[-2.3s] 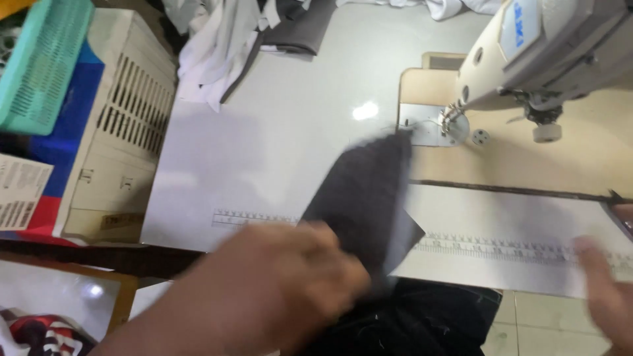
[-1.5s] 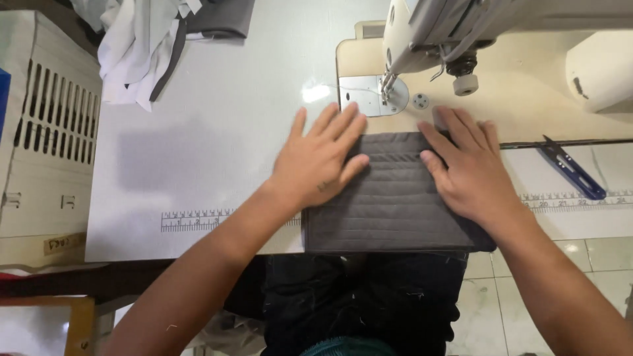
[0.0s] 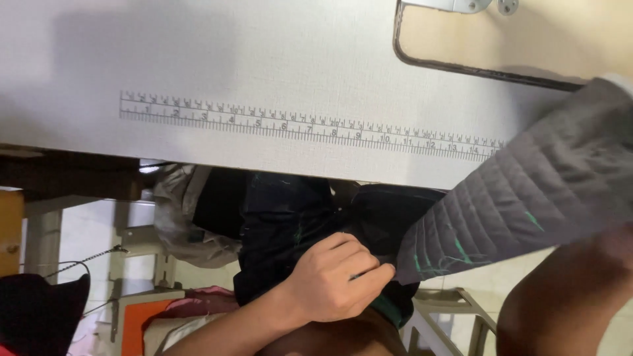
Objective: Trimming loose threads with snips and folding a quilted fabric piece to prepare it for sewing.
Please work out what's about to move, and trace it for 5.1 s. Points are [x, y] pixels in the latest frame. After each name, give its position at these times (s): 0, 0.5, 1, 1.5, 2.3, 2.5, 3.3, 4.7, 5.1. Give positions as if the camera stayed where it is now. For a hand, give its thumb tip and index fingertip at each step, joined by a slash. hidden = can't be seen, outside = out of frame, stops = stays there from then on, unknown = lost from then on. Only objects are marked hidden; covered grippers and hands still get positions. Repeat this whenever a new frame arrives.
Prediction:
gray quilted fabric piece: [529, 188] [560, 216] [473, 107] [370, 85] [360, 111] [371, 122] [383, 123] [466, 140] [441, 147]
left hand: [381, 262]/[384, 271] [320, 208]/[325, 198] [218, 29]/[219, 2] [212, 89]/[209, 80] [210, 135]/[200, 119] [263, 199]/[275, 196] [223, 166]/[247, 162] [362, 218]/[365, 221] [354, 247]/[342, 246]

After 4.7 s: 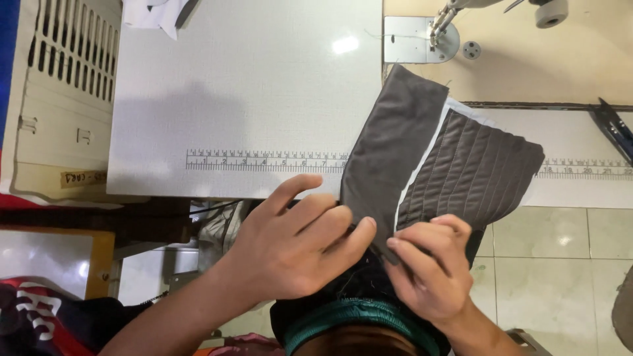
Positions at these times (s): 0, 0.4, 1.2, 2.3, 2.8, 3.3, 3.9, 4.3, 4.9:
gray quilted fabric piece: [435, 163] [427, 172] [466, 145] [471, 132] [473, 127] [475, 128] [469, 135] stops
left hand: [357, 224]/[362, 228] [361, 254]/[353, 256] [425, 121]/[418, 61] [437, 95]/[419, 31] [435, 94]/[418, 31] [437, 94]/[420, 32] stops
right hand: [383, 249]/[391, 243] [416, 158]/[434, 112] [440, 116]/[437, 71] unknown

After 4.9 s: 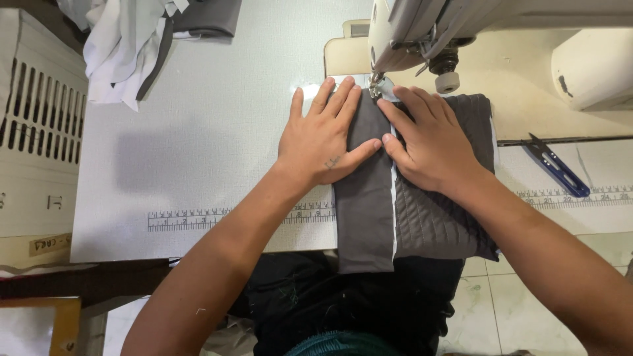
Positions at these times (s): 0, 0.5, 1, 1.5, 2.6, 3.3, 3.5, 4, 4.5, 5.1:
gray quilted fabric piece: [413, 180] [414, 182] [413, 178] [415, 182] [421, 175] [416, 140] [415, 130] [412, 104] [411, 83] [396, 60]
left hand: [379, 140]/[358, 85] [380, 146]/[357, 93] [380, 142]/[357, 89] [380, 143]/[359, 86] [374, 246]/[364, 193] [369, 202]/[355, 148] [366, 191]/[352, 135] [364, 162]/[348, 106] [361, 135]/[345, 82] [367, 130]/[344, 59]
right hand: [389, 137]/[383, 103] [389, 140]/[383, 97] [392, 137]/[385, 93] [390, 134]/[386, 94] [402, 241]/[411, 187] [402, 194]/[410, 142] [402, 183]/[410, 131] [399, 155]/[408, 105] [399, 125]/[406, 80] [396, 94]/[410, 97]

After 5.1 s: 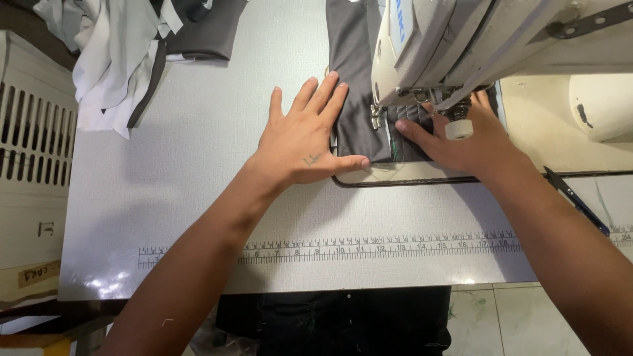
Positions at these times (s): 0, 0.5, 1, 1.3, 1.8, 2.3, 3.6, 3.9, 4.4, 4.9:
gray quilted fabric piece: [401, 89] [373, 62] [364, 54] [363, 41] [338, 53] [222, 134] [174, 144] stops
dark blue thread snips: [578, 202] hidden hidden hidden hidden [549, 198] [289, 184] [281, 184] [279, 185] [281, 210]
left hand: [369, 161]/[344, 84] [362, 110]/[345, 56] [357, 97]/[341, 34] [347, 77]/[357, 37] [273, 83]/[290, 45] [254, 182]/[263, 148] [242, 162]/[227, 122] stops
right hand: [400, 125]/[416, 125] [405, 109]/[416, 106] [451, 109]/[448, 99] [458, 113]/[469, 92] [482, 140]/[493, 103] [528, 197]/[534, 182] [309, 187]/[305, 169] [303, 187]/[298, 170] [302, 188]/[299, 177] [305, 212]/[299, 196]

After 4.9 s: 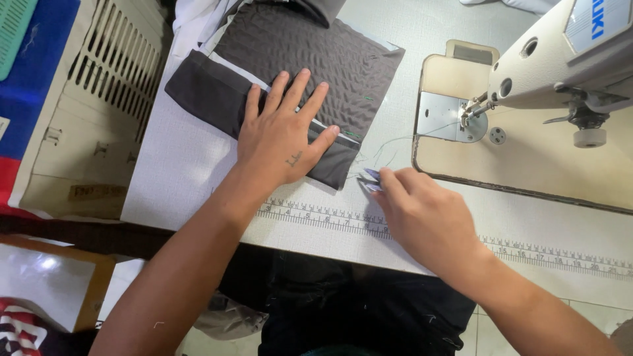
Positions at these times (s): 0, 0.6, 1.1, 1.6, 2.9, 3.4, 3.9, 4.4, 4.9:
dark blue thread snips: [375, 182] [412, 209] [433, 208] [350, 170] [368, 158] [360, 170] [363, 173] [382, 161] [363, 157]
left hand: [336, 129]/[324, 87] [346, 146]/[345, 113] [336, 155]/[334, 163] [328, 146]/[332, 153] [345, 142]/[347, 145] [343, 138]/[346, 143] [343, 140]/[342, 144] [352, 156]/[349, 151] [345, 148]/[346, 151]
right hand: [384, 191]/[383, 174] [419, 220]/[420, 202] [422, 217]/[422, 194] [357, 180]/[353, 166] [375, 170]/[372, 151] [364, 178]/[360, 164] [371, 178]/[363, 168] [388, 168]/[383, 155] [373, 166]/[370, 152]

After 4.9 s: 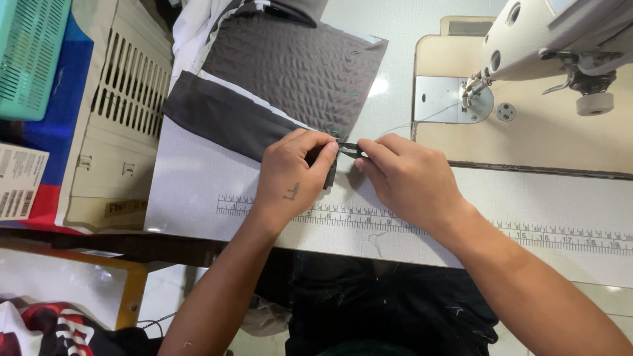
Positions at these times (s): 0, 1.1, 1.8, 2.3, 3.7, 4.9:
gray quilted fabric piece: [280, 94] [281, 92] [311, 145] [315, 144] [323, 140] [311, 186]
dark blue thread snips: [355, 150] [402, 154] [389, 237] [349, 176] [240, 118] [578, 207]
left hand: [334, 143]/[336, 146] [324, 180]/[319, 157] [230, 187]/[216, 153] [216, 124]/[219, 121] [219, 126]/[217, 127] [293, 263]/[307, 226]
right hand: [366, 158]/[362, 145] [377, 168]/[380, 137] [376, 252]/[377, 216] [332, 196]/[320, 159] [239, 117]/[239, 110] [561, 208]/[572, 183]

